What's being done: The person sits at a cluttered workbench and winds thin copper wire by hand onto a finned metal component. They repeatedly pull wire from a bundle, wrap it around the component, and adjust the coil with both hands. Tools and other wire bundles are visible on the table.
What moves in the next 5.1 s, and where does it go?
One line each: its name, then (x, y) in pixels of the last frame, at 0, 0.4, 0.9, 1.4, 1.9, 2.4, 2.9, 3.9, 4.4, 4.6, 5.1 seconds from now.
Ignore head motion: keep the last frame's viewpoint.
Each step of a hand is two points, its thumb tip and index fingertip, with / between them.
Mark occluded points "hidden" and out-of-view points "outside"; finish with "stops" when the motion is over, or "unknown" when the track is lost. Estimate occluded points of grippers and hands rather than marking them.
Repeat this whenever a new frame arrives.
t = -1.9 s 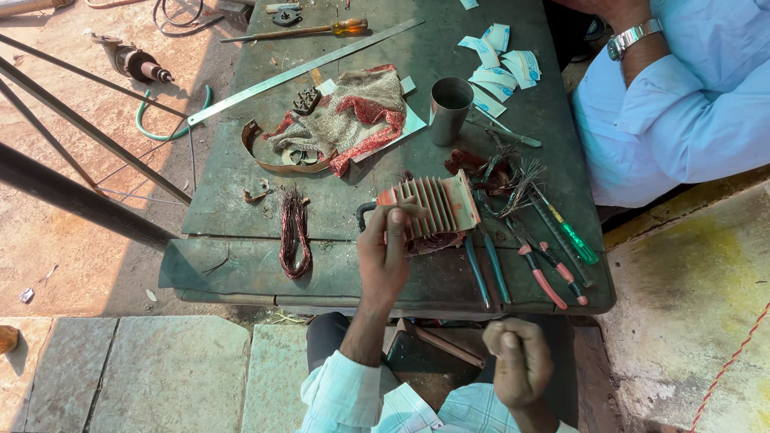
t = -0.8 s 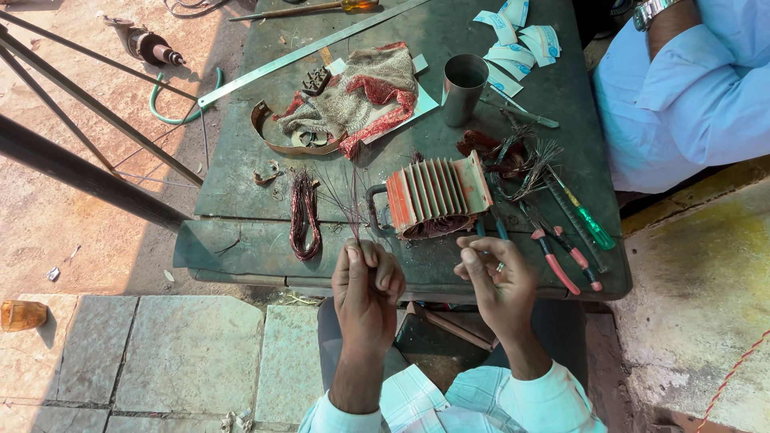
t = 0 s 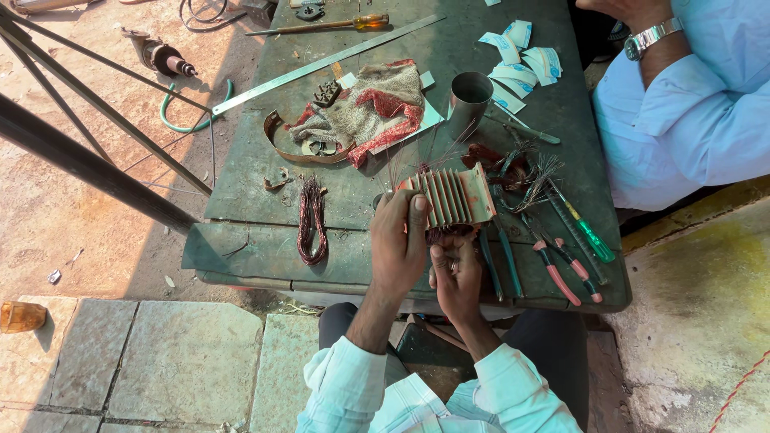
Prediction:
bunch of loose copper wire strands: (403, 192) (440, 173) (444, 171) (444, 171) (414, 188) (433, 251) (442, 256) (449, 279) (451, 284) (450, 290) (453, 295)
left hand: (417, 201)/(420, 210) (453, 185)/(450, 186) (462, 185)/(454, 186) (464, 185)/(455, 185) (419, 190)/(430, 204) (428, 243)/(449, 255) (436, 253)/(455, 260) (406, 257)/(427, 270) (418, 268)/(437, 283) (404, 264)/(423, 279) (405, 269)/(423, 294)
right hand: (437, 250)/(437, 245) (439, 248)/(437, 241) (446, 258)/(437, 261) (460, 266)/(452, 280) (553, 321)/(540, 319) (441, 272)/(447, 266) (445, 276)/(448, 263) (492, 267)/(480, 254) (498, 261)/(484, 253) (497, 258)/(476, 249) (535, 236)/(514, 248)

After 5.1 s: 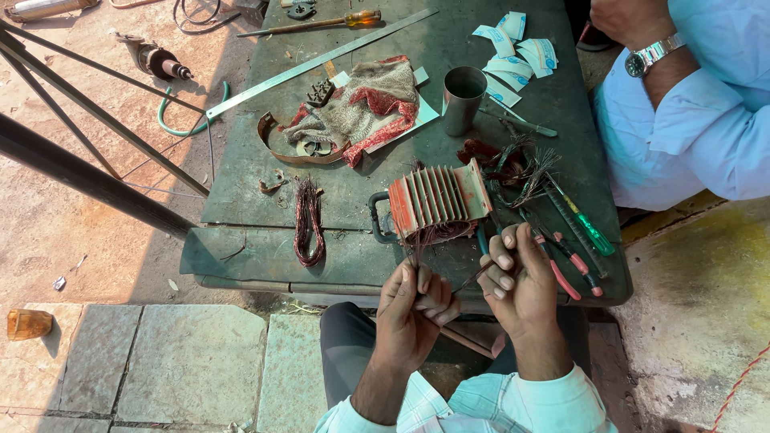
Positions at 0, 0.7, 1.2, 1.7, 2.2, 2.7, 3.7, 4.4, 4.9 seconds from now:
finned metal motor housing: (437, 200) (437, 200) (438, 194) (451, 193) (453, 194) (444, 193) stops
bunch of loose copper wire strands: (448, 289) (330, 270) (388, 177) (444, 149) (430, 145) (437, 209) (417, 226) (436, 250) (315, 228)
left hand: (398, 265)/(417, 288) (312, 277)/(339, 293) (392, 187)/(400, 197) (449, 153)/(440, 158) (432, 148)/(432, 154) (422, 203)/(441, 213) (400, 218)/(418, 233) (413, 237)/(424, 254) (305, 248)/(339, 249)
right hand: (528, 227)/(508, 239) (422, 249)/(428, 242) (431, 241)/(431, 249) (445, 251)/(441, 250) (537, 308)/(527, 303) (487, 242)/(489, 229) (455, 267)/(454, 256) (458, 275)/(477, 242) (442, 251)/(449, 237)

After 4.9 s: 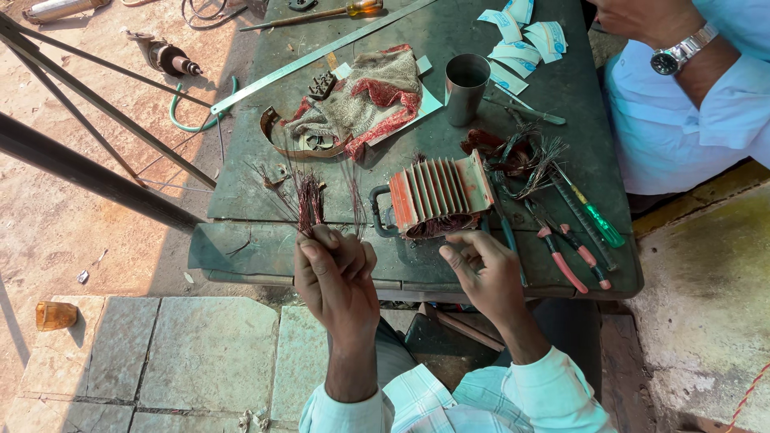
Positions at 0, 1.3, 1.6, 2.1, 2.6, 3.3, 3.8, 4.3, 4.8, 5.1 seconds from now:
finned metal motor housing: (438, 192) (457, 189) (455, 187) (457, 190) (447, 191) (438, 199) (438, 199) (438, 199) (438, 199) (453, 195)
bunch of loose copper wire strands: (313, 229) (443, 142) (445, 139) (448, 139) (412, 169) (431, 233) (418, 234) (366, 233) (347, 209) (437, 143)
left hand: (303, 248)/(337, 249) (448, 150)/(441, 148) (450, 150)/(443, 147) (450, 150)/(442, 147) (418, 175)/(430, 180) (418, 233)/(442, 227) (405, 237)/(425, 242) (348, 236)/(372, 242) (349, 218)/(367, 216) (435, 152)/(434, 147)
right hand: (444, 250)/(452, 236) (443, 240)/(440, 255) (452, 243)/(441, 251) (479, 276)/(476, 302) (563, 275)/(545, 271) (445, 263)/(444, 258) (431, 280)/(432, 246) (454, 270)/(459, 254) (428, 249)/(433, 235) (430, 240)/(431, 241)

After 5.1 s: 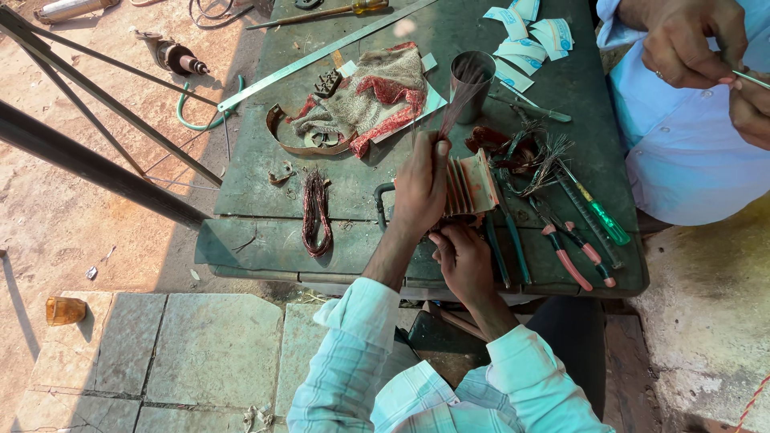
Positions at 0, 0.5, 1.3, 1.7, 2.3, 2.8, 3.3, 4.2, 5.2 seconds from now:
bunch of loose copper wire strands: (442, 137) (452, 135) (454, 134) (464, 144) (469, 145) (468, 147) (461, 145) (466, 146) (468, 148)
left hand: (439, 145)/(438, 141) (454, 146)/(448, 140) (457, 147)/(451, 141) (472, 179)/(460, 152) (462, 176)/(462, 151) (463, 179)/(464, 153) (456, 171)/(455, 151) (461, 173)/(459, 146) (466, 178)/(460, 156)
right hand: (434, 234)/(435, 236) (441, 235)/(442, 235) (453, 233)/(444, 234) (440, 229)/(435, 244) (449, 239)/(436, 244) (458, 250)/(450, 266) (440, 274)/(451, 267) (417, 272)/(440, 255) (462, 235)/(459, 247)

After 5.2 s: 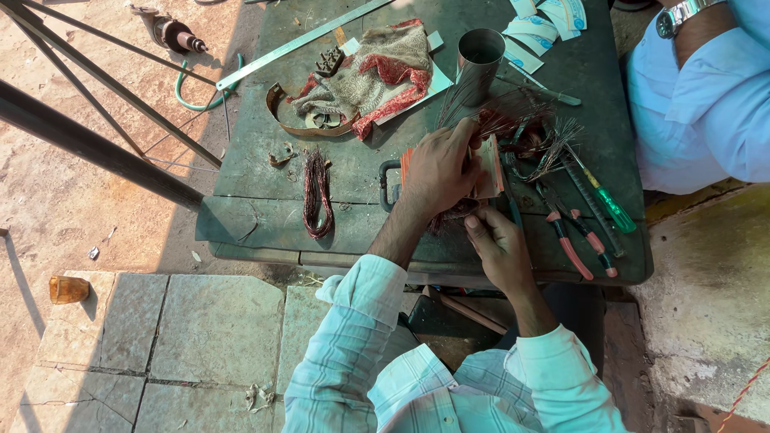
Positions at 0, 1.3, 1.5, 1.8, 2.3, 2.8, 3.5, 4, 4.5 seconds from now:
finned metal motor housing: (464, 173) (454, 171) (453, 176) (440, 175) stops
bunch of loose copper wire strands: (479, 130) (461, 125) (455, 127) (461, 158) (473, 195) (421, 196) (462, 216) (468, 222) (452, 258)
left hand: (476, 161)/(471, 139) (455, 146)/(455, 124) (467, 143)/(451, 132) (460, 177)/(473, 180) (469, 211)/(486, 209) (408, 196)/(427, 206) (437, 224)/(457, 235) (439, 224)/(457, 229) (430, 229)/(446, 245)
right hand: (470, 219)/(466, 232) (540, 284)/(523, 293) (602, 296)/(583, 297) (550, 246)/(552, 232) (480, 240)/(480, 224) (472, 248)/(483, 218) (497, 217)/(493, 170) (500, 221)/(502, 183) (568, 188)/(536, 217)

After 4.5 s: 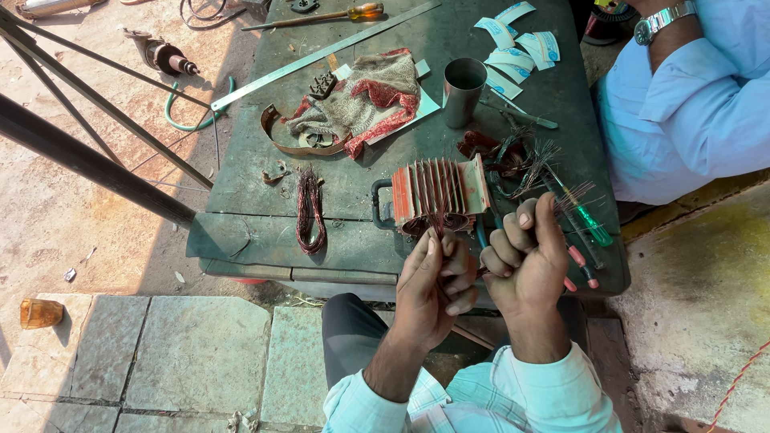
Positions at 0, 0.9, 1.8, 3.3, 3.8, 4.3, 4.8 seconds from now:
bunch of loose copper wire strands: (450, 267) (411, 146) (422, 149) (411, 202) (380, 211) (377, 156) (445, 140)
left hand: (429, 239)/(444, 254) (433, 154)/(416, 166) (444, 155)/(429, 162) (402, 199)/(417, 215) (375, 221)/(394, 234) (378, 163)/(391, 173) (450, 147)/(444, 149)
right hand: (556, 202)/(527, 228) (448, 252)/(445, 245) (602, 281)/(589, 274) (469, 249)/(480, 246) (542, 206)/(557, 198) (436, 253)/(435, 246) (457, 236)/(446, 241)

